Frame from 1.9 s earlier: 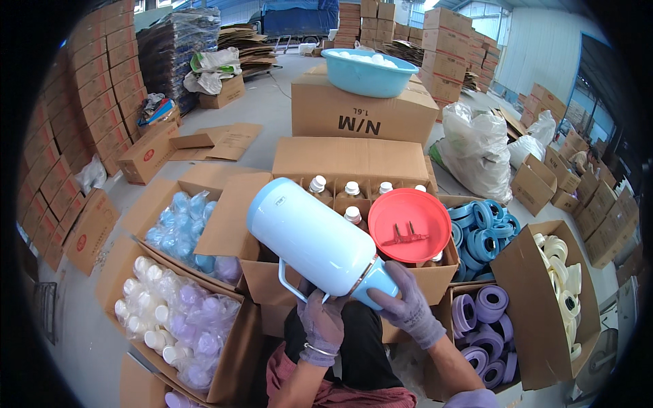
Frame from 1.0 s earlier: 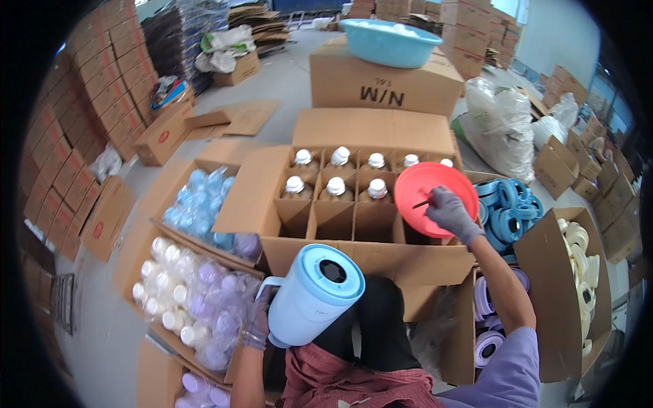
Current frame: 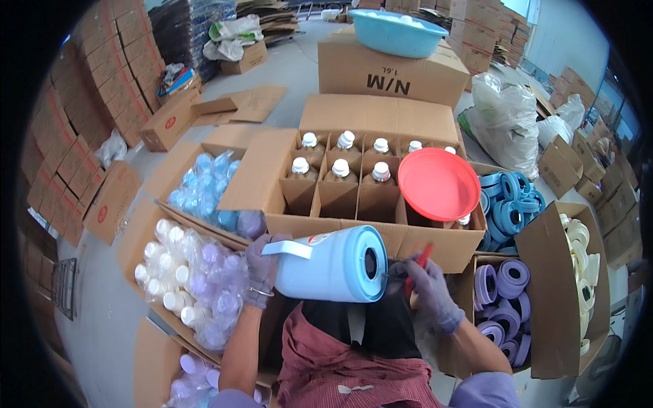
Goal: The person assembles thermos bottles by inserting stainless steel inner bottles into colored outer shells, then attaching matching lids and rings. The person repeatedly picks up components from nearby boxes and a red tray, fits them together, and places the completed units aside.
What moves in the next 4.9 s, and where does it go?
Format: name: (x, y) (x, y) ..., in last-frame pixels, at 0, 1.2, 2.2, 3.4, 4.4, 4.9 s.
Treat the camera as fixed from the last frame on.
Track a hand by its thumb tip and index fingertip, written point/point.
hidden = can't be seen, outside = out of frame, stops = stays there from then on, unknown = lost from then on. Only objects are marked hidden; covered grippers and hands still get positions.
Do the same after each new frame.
light blue thermos: (326, 265) (351, 296) (351, 296) (351, 296) (205, 389) outside
blue cup lid: hidden (333, 264) (333, 264) (333, 264) (184, 396) outside
red two-pronged wrench: (416, 270) (439, 199) stops
clear plastic bag: hidden hidden (231, 134) (302, 218) (221, 388) outside
cardboard flap of divided carton: (257, 170) (249, 169) (283, 159) (261, 173) stops
left hand: (283, 242)/(286, 242) (282, 213)/(275, 199) (210, 131)/(215, 126) (287, 263)/(289, 255) (237, 406)/(237, 393) outside
right hand: (406, 263)/(395, 266) (300, 210)/(292, 192) (269, 221)/(277, 213) (373, 226)/(371, 213) (283, 376)/(262, 368) (286, 388)/(278, 384)

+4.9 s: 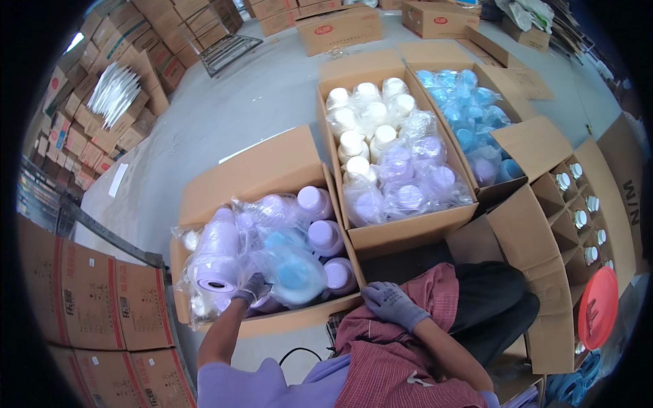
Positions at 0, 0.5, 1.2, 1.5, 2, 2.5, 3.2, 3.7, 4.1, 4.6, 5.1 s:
light blue thermos: (293, 273) (316, 260) (316, 260) (316, 260) (316, 260) (316, 260) (316, 260) (316, 260) hidden hidden hidden
blue cup lid: (292, 274) (277, 245) (277, 245) (277, 245) (277, 245) (277, 245) (277, 245) (277, 245) hidden hidden hidden
clear plastic bag: (291, 267) (285, 252) (285, 252) (285, 252) (285, 252) (285, 252) (285, 252) (285, 252) hidden hidden hidden
purple thermos shell: (338, 277) (338, 277) (330, 277) (328, 266) (504, 314) (460, 322) (460, 322) (449, 287) (475, 274) (505, 272) (484, 323)
purple cup lid: (338, 273) (338, 273) (537, 254) (600, 313) (597, 293) stops
silver inner bottle: (559, 183) (559, 183) (559, 183) (559, 183) (559, 183) (549, 185) (552, 266) (465, 326) (496, 299) (512, 334) (504, 303)
left hand: (265, 283)/(264, 281) (325, 266)/(330, 251) (339, 279)/(331, 257) (322, 269)/(320, 245) (438, 329)/(448, 315) (499, 210)/(503, 209) (565, 226)/(566, 210) (415, 283)/(431, 264) (437, 271)/(444, 256) (490, 234)/(489, 222) (502, 308)/(506, 302)
right hand: (363, 302)/(360, 292) (370, 300)/(369, 292) (526, 278)/(542, 259) (599, 303)/(607, 300) (585, 230)/(588, 222) (547, 185)/(553, 171) (518, 349)/(548, 323) (473, 350)/(517, 318) (510, 312)/(551, 288) (503, 330)/(546, 318) (536, 385)/(542, 383)

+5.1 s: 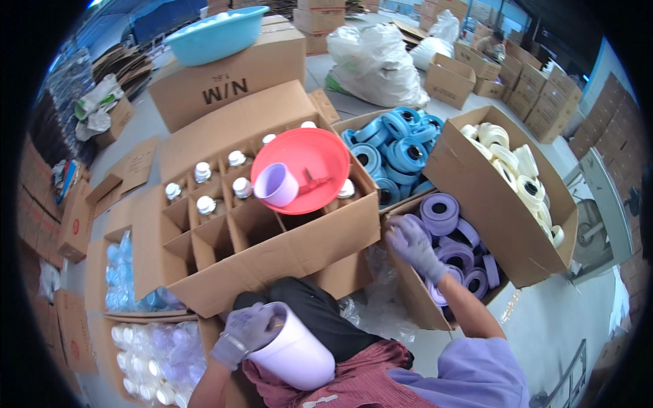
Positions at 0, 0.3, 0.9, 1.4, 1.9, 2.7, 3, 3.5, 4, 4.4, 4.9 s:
purple thermos shell: (291, 349) (295, 345) (292, 350) (292, 350) (289, 348) (335, 353) (346, 363) (323, 336) (312, 326) (294, 313) (283, 314)
purple base ring: (412, 226) (413, 232) (250, 267) (240, 274) (272, 311) (364, 329) (395, 345) (372, 312) (359, 298) (349, 287) (313, 278)
left hand: (280, 323)/(278, 313) (282, 323)/(278, 313) (252, 285)/(257, 264) (263, 309)/(227, 275) (274, 349)/(269, 310) (296, 331)/(284, 322) (306, 372)/(306, 358) (291, 344)/(293, 331) (280, 335)/(283, 324) (274, 336)/(279, 325) (238, 321)/(245, 311)
right hand: (392, 238)/(392, 227) (403, 248)/(413, 232) (275, 285)/(253, 248) (248, 286)/(238, 258) (283, 282)/(273, 279) (354, 332)/(348, 310) (386, 333)/(394, 342) (350, 286)/(342, 280) (332, 266)/(316, 269) (326, 250)/(310, 264) (299, 252)/(290, 232)

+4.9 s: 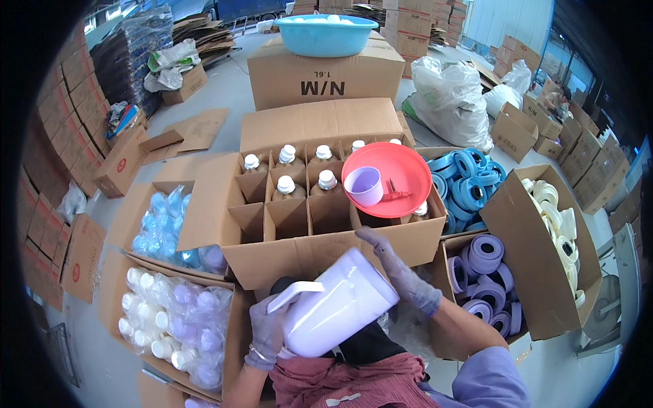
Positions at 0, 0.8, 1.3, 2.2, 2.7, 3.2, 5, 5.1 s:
red two-pronged wrench: (395, 194) (395, 194) (395, 194) (337, 309) (334, 290) (392, 192) (390, 199) (390, 199)
purple thermos shell: (337, 304) (273, 204) (258, 210) (279, 319) (279, 321) (272, 326) (274, 338) (274, 338)
purple cup lid: (363, 186) (360, 240) (334, 240) hidden hidden (251, 260) (298, 293) (298, 293)
purple base ring: (373, 277) (231, 178) (219, 187) (311, 303) (326, 304) (343, 352) hidden hidden
clear plastic bag: hidden hidden hidden hidden hidden hidden (116, 191) (125, 217)
left hand: (287, 301)/(296, 293) (278, 250)/(287, 229) (270, 254)/(276, 236) (244, 300)/(252, 298) (239, 306)/(243, 300) (300, 300)/(298, 289) (121, 209)/(102, 199) (189, 232)/(163, 214)
right hand: (371, 250)/(362, 231) (348, 244)/(354, 224) (333, 253)/(340, 232) (339, 298)/(325, 291) (329, 304)/(334, 303) (395, 202)/(399, 193) (213, 205)/(208, 175) (215, 217)/(205, 201)

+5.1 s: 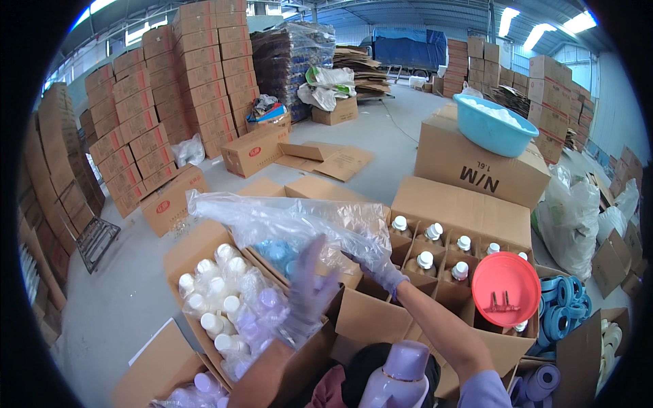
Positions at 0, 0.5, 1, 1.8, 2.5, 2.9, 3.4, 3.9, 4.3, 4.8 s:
purple thermos shell: (393, 393) (393, 393) outside (253, 283) (335, 264) (314, 260) hidden hidden hidden hidden
purple cup lid: (406, 360) (406, 360) (399, 368) (203, 303) hidden hidden hidden hidden hidden hidden
clear plastic bag: (291, 224) (375, 308) (370, 392) (255, 286) (334, 265) (312, 260) hidden hidden hidden hidden
light blue thermos shell: hidden hidden hidden hidden (341, 234) (341, 234) (331, 226) (293, 175) (368, 263) (415, 376)
blue cup lid: hidden hidden hidden hidden (344, 230) (344, 230) (332, 215) (284, 157) (387, 302) (499, 312)
cardboard flap of divided carton: (342, 263) (342, 263) (342, 263) (337, 238) (356, 245) (352, 242) (345, 244) (342, 239) stops
left hand: (335, 265)/(315, 236) (349, 311)/(345, 300) outside (254, 321)/(266, 311) (319, 276)/(318, 273) (348, 249)/(345, 249) (334, 254)/(334, 257) (294, 212)/(297, 210) (363, 327)/(361, 319) (350, 379)/(357, 372)
right hand: (350, 257)/(348, 239) (415, 330)/(430, 334) outside (342, 303)/(338, 283) (341, 297)/(345, 295) (334, 301)/(337, 296) (328, 293)/(334, 291) (338, 266)/(359, 232) (406, 331)/(379, 335) (490, 306)/(498, 279)

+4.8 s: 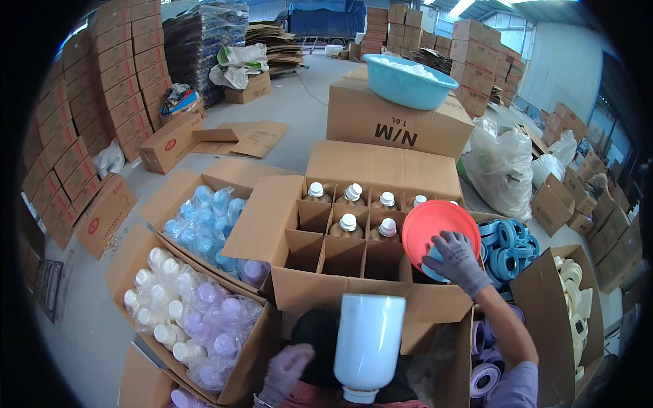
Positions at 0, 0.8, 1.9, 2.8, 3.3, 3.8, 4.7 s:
light blue thermos shell: (368, 342) (368, 342) (303, 368) (333, 357) (359, 350) (351, 354) (365, 350)
blue cup lid: (437, 264) (418, 235) stops
silver inner bottle: (347, 226) (346, 206) (337, 371) (366, 354) (397, 350) (391, 358) hidden
left hand: (305, 358)/(309, 349) (293, 226)/(329, 227) (295, 377)/(290, 357) (329, 353)/(327, 335) (337, 358)/(334, 342) (321, 351)/(316, 336) (364, 362)/(372, 344)
right hand: (426, 259)/(429, 231) (349, 236)/(348, 205) (347, 395)/(341, 344) (369, 379)/(378, 327) (414, 370)/(445, 313) (409, 382)/(434, 325) (471, 260)/(480, 261)

